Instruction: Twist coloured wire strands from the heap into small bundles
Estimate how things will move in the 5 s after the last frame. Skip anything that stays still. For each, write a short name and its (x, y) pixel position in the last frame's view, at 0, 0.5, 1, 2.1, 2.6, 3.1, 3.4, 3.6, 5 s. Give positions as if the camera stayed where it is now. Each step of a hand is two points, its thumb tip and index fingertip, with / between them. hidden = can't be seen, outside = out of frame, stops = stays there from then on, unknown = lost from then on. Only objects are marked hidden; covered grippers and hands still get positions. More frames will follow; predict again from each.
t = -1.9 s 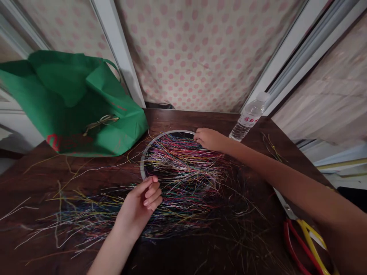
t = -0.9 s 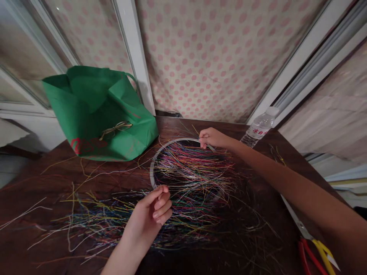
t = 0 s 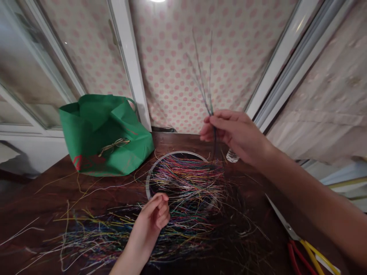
blue-green wire bundle: (211, 113) (211, 201) (204, 209) (202, 207) (201, 208) (198, 207) (178, 205) (164, 199) (203, 224)
left hand: (167, 197)/(167, 200) (201, 230)/(207, 232) (204, 235)/(206, 237) (202, 224)/(203, 230) (203, 226)/(205, 232) (198, 222)/(200, 231) (183, 211)/(182, 218) (171, 204)/(170, 210) (205, 229)/(205, 247)
right hand: (210, 119)/(208, 124) (206, 197)/(204, 205) (202, 202)/(199, 205) (199, 200)/(200, 206) (198, 201)/(199, 206) (197, 198)/(196, 201) (207, 188)/(204, 189) (211, 180)/(209, 182) (202, 213)/(202, 220)

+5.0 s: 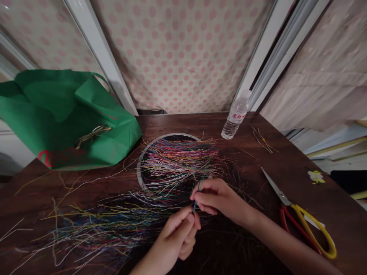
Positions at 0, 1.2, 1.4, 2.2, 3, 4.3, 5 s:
blue-green wire bundle: (194, 208) (191, 202) (190, 200) (188, 199) (191, 203) stops
left hand: (196, 214)/(197, 230) (192, 208)/(196, 218) (191, 205)/(193, 215) (189, 206)/(193, 211) (193, 209)/(201, 211) (190, 208)/(196, 212) (191, 210)/(197, 213)
right hand: (192, 198)/(193, 205) (190, 195)/(190, 203) (191, 193)/(189, 198) (193, 198)/(190, 195) (196, 195)/(189, 186) (194, 190)/(195, 197) (194, 196)/(195, 202)

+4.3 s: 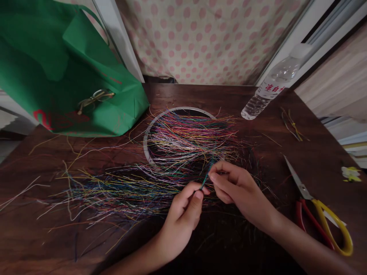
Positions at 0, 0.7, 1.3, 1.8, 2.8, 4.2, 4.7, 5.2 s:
left hand: (202, 192)/(207, 196) (203, 194)/(209, 198) (205, 196)/(208, 203) (211, 196)/(212, 205) (205, 192)/(207, 203) (203, 188)/(205, 199) stops
right hand: (209, 174)/(210, 181) (208, 180)/(209, 187) (207, 179)/(204, 179) (204, 187)/(209, 194) (210, 171)/(211, 179) (208, 174)/(207, 180) (206, 176)/(206, 183) (207, 177)/(203, 175)

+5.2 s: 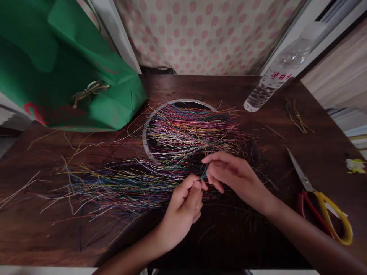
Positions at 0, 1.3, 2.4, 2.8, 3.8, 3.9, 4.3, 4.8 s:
blue-green wire bundle: (202, 176) (202, 176) (200, 175) (198, 176) (199, 173) (199, 173) (198, 173) (221, 181)
left hand: (203, 182)/(206, 192) (203, 180)/(205, 190) (200, 178)/(203, 188) (198, 178)/(201, 190) (199, 178)/(203, 186) (198, 178)/(202, 187) (200, 177)/(203, 186) (228, 181)/(229, 195)
right hand: (209, 170)/(204, 169) (209, 167)/(204, 163) (209, 174)/(197, 171) (204, 179)/(193, 175) (212, 168)/(202, 157) (211, 168)/(200, 159) (210, 172)/(199, 165) (244, 186)/(225, 168)

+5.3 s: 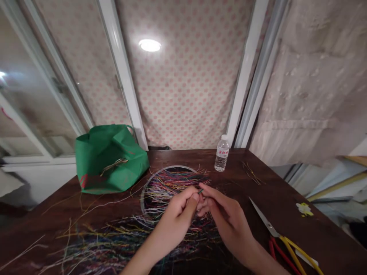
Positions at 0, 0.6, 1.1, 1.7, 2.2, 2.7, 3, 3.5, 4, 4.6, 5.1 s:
blue-green wire bundle: (200, 193) (197, 198) (196, 198) (193, 195) (196, 196) (197, 194) (193, 190) (193, 190) (190, 188) (199, 192) (221, 181)
left hand: (204, 191)/(203, 208) (189, 212)/(200, 213) (190, 209)/(200, 211) (192, 196)/(195, 210) (189, 209)/(199, 199) (194, 198)/(202, 204) (192, 192)/(196, 201) (192, 193)/(198, 200) (191, 189)/(192, 201) (191, 201)/(189, 215) (183, 197)/(184, 209)
right hand: (209, 199)/(200, 184) (202, 204)/(195, 196) (199, 193)/(196, 198) (196, 195)/(193, 191) (199, 200)/(195, 194) (201, 194)/(198, 194) (201, 194)/(196, 184) (200, 197)/(193, 185) (196, 192)/(191, 182) (211, 181)/(211, 184) (226, 168)/(227, 171)

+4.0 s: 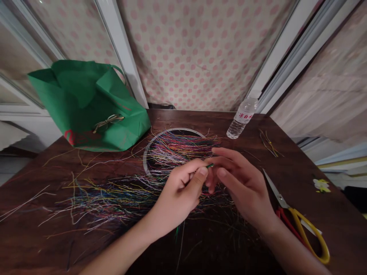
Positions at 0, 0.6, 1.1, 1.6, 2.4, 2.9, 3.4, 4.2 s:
blue-green wire bundle: (209, 167) (223, 174) (259, 160) (245, 199) (216, 177) (216, 180) (212, 181) (77, 137)
left hand: (210, 168)/(210, 186) (207, 182)/(205, 202) (195, 175)/(197, 190) (195, 164)/(205, 166) (218, 179)/(219, 194) (217, 182)/(212, 202) (210, 182)/(214, 199) (75, 121)/(69, 125)
right hand: (217, 173)/(212, 158) (244, 160)/(245, 164) (272, 141)/(274, 146) (266, 155)/(267, 162) (231, 182)/(220, 176) (221, 180)/(218, 179) unknown

